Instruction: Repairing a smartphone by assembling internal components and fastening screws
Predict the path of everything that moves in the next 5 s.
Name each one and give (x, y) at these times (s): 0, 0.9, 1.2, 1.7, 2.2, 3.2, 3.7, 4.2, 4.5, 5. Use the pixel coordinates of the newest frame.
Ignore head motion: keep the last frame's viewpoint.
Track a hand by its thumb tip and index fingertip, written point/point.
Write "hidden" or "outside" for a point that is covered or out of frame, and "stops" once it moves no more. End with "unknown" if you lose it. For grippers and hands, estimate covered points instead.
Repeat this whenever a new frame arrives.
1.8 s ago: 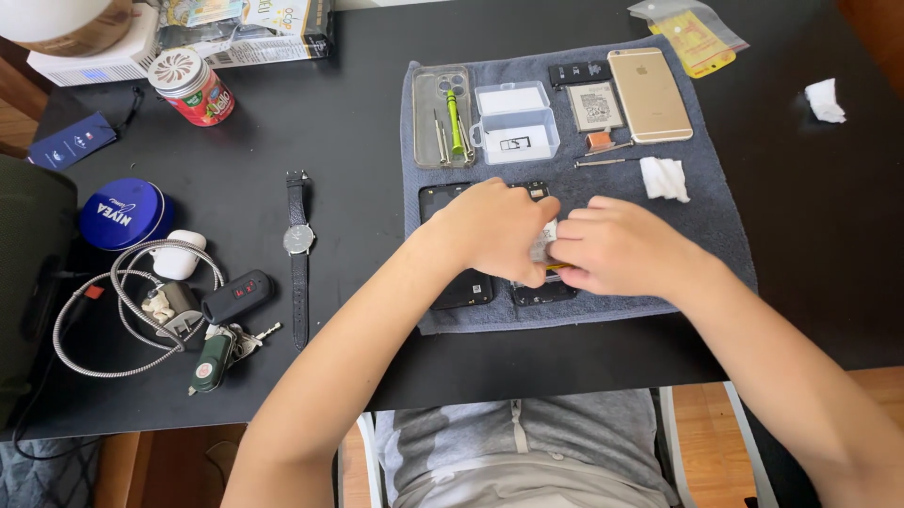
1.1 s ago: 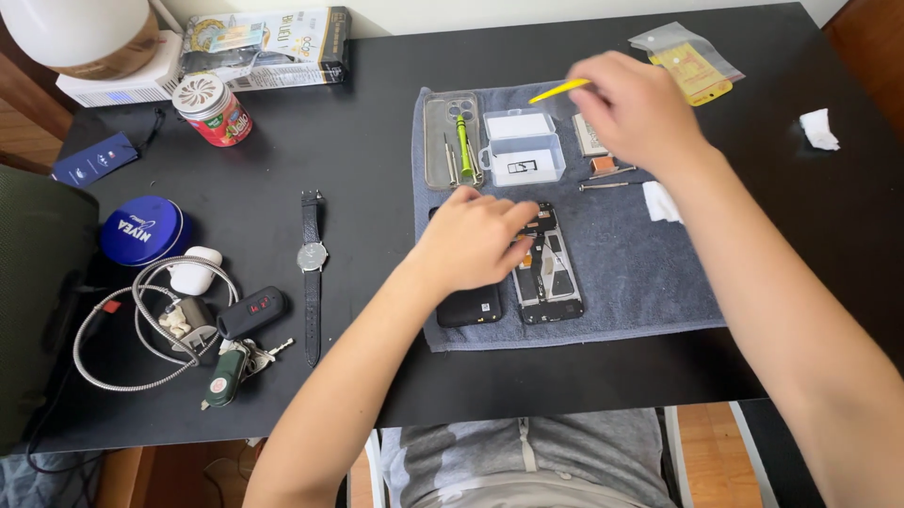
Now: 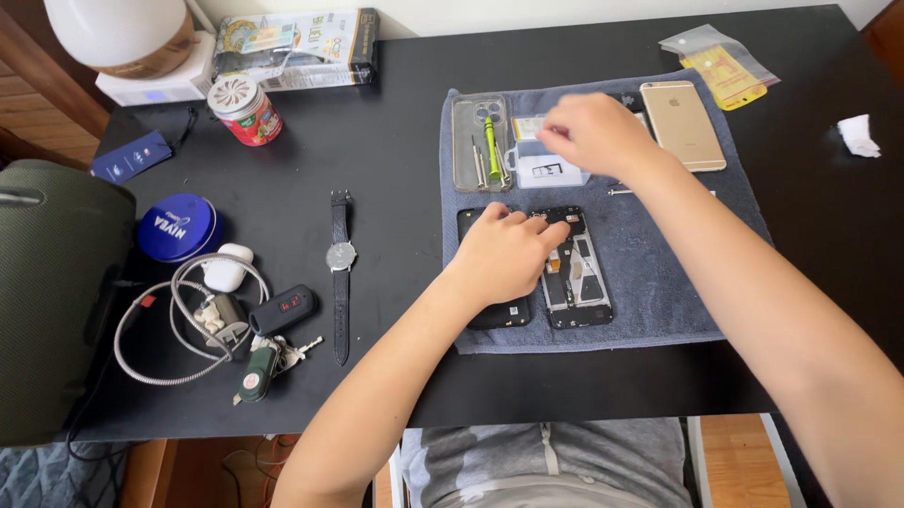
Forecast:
white and yellow phone battery: (531, 128) (551, 128) stops
thin silver precision screwdriver: (623, 192) (617, 182) (620, 191) (606, 191) stops
opened smartphone chassis: (571, 268) (571, 268) (585, 290) stops
left hand: (534, 251)/(550, 237) (552, 258)/(547, 217) (555, 261)/(555, 224) (556, 262)/(544, 235) stops
right hand: (543, 132)/(554, 142) (633, 191)/(613, 181) (617, 185)/(610, 163) (611, 190)/(616, 169) (608, 192)/(615, 174) stops

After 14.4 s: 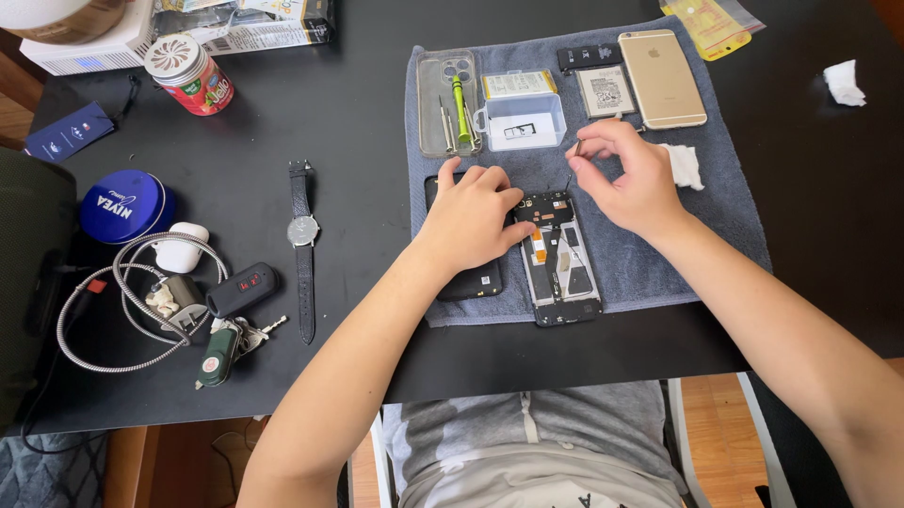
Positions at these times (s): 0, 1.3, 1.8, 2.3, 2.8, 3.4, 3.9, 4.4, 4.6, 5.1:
thin silver precision screwdriver: (575, 158) (605, 134) (609, 133) (609, 131) (609, 135) (607, 135) (572, 169) (575, 163) (569, 164) (561, 170)
left hand: (526, 227)/(516, 205) (565, 184)/(566, 197) (581, 179)/(577, 197) (573, 179)/(575, 192) (515, 123)/(511, 126) (506, 119)/(498, 125) (542, 235)/(532, 200) (525, 235)/(510, 204) (530, 236)/(515, 207) (539, 238)/(520, 211)
right hand: (572, 157)/(579, 136) (607, 131)/(616, 110) (608, 128)/(617, 110) (608, 128)/(618, 109) (613, 130)/(623, 108) (608, 131)/(614, 112) (575, 170)/(581, 152) (575, 163)/(589, 150) (570, 161)/(578, 146) (562, 165)/(569, 152)

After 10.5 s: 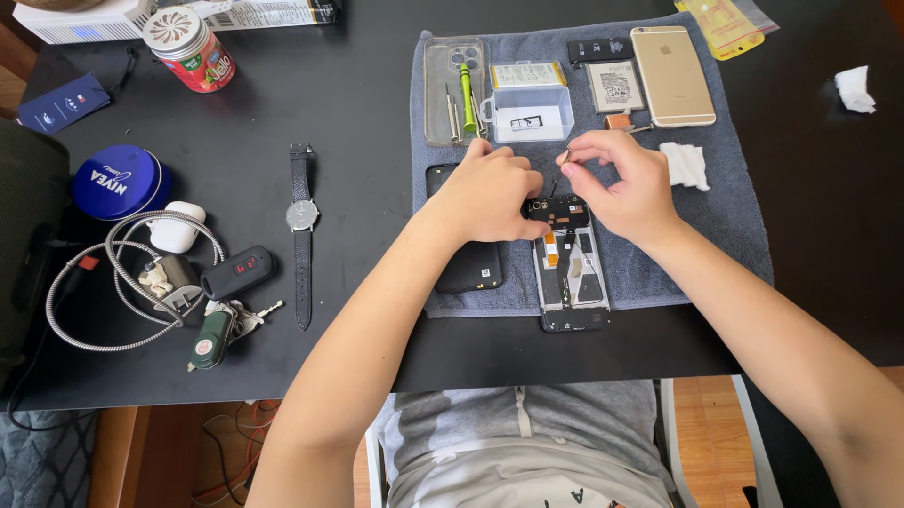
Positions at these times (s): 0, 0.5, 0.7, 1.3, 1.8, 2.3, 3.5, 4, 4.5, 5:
thin silver precision screwdriver: (562, 165) (561, 165) (561, 166) (562, 166) (562, 166) (562, 167) (585, 152) (608, 133) stops
left hand: (541, 233)/(523, 206) (542, 232)/(524, 206) (541, 232)/(523, 206) (542, 233)/(523, 206) (542, 233)/(524, 206) (542, 233)/(523, 206) (543, 204)/(532, 201) (551, 187)/(553, 192) stops
right hand: (565, 162)/(570, 148) (564, 162)/(568, 148) (562, 163)/(571, 148) (562, 163)/(570, 146) (563, 163)/(570, 146) (562, 163)/(570, 147) (582, 146)/(593, 126) (608, 130)/(620, 109) stops

